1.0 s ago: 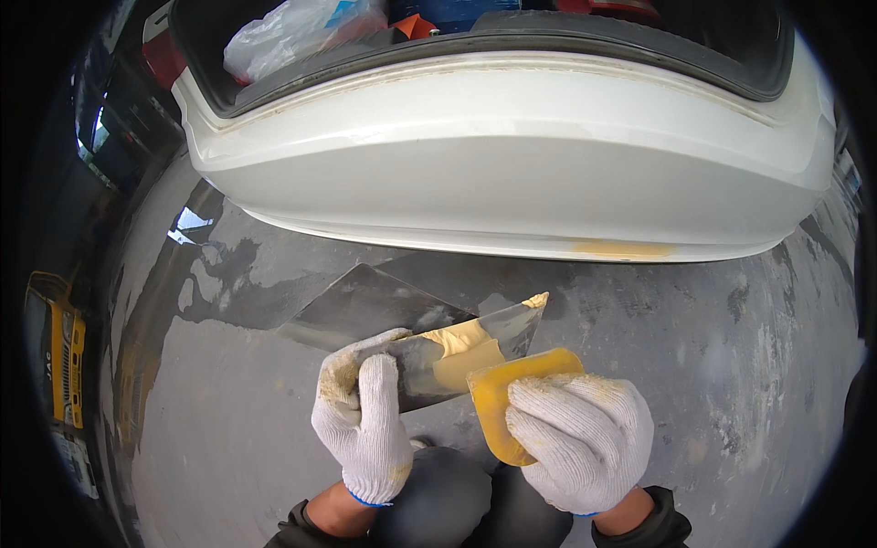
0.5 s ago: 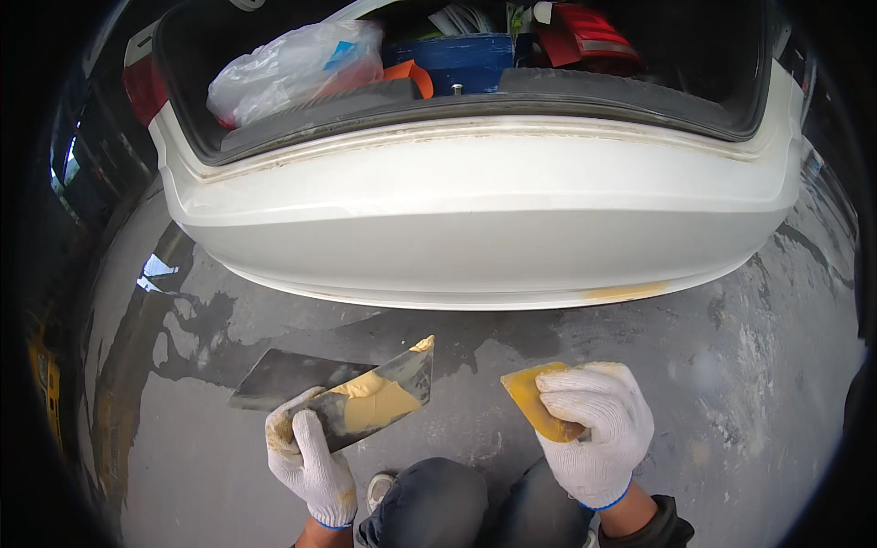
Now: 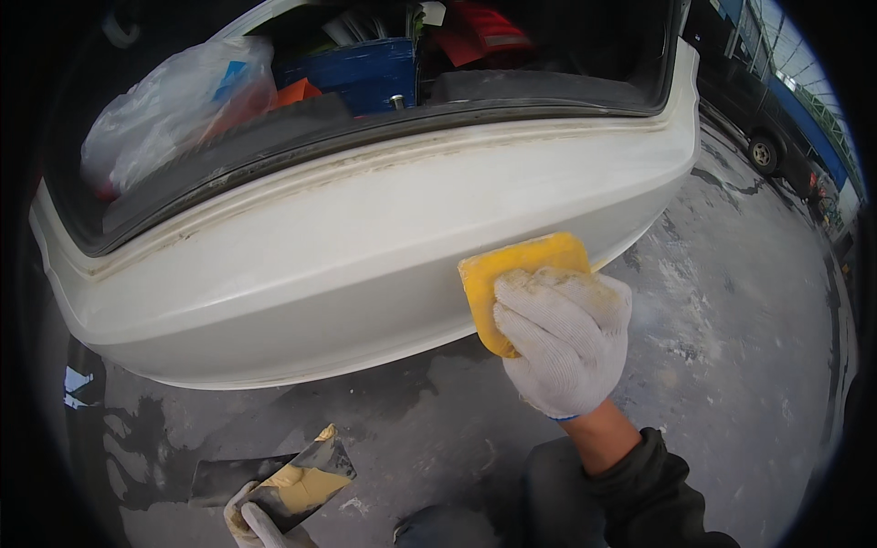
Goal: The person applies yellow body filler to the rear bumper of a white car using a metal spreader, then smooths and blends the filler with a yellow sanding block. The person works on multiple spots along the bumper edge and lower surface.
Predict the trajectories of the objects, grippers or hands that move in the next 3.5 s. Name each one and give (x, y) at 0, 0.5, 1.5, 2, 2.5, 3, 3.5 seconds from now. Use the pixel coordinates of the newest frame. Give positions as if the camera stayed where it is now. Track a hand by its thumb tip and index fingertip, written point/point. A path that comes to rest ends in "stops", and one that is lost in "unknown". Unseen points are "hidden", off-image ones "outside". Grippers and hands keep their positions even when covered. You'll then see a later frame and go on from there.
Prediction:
yellow plastic spreader: (521, 285) (505, 280) (502, 280) (584, 302) (479, 378) (457, 442) (546, 335)
metal spreader blades with yellow filler: (293, 485) (297, 479) (285, 479) (284, 478) (285, 479) (327, 464) (250, 473)
left hand: (244, 509)/(249, 490) (245, 501)/(250, 484) (236, 502)/(240, 484) (233, 499)/(241, 483) (237, 490)/(248, 475) (249, 447)/(260, 431) (212, 479)/(215, 465)
right hand: (509, 331)/(493, 308) (502, 332)/(485, 304) (491, 333)/(477, 313) (549, 309)/(572, 282) (451, 395)/(473, 364) (449, 457)/(449, 415) (525, 337)/(545, 320)

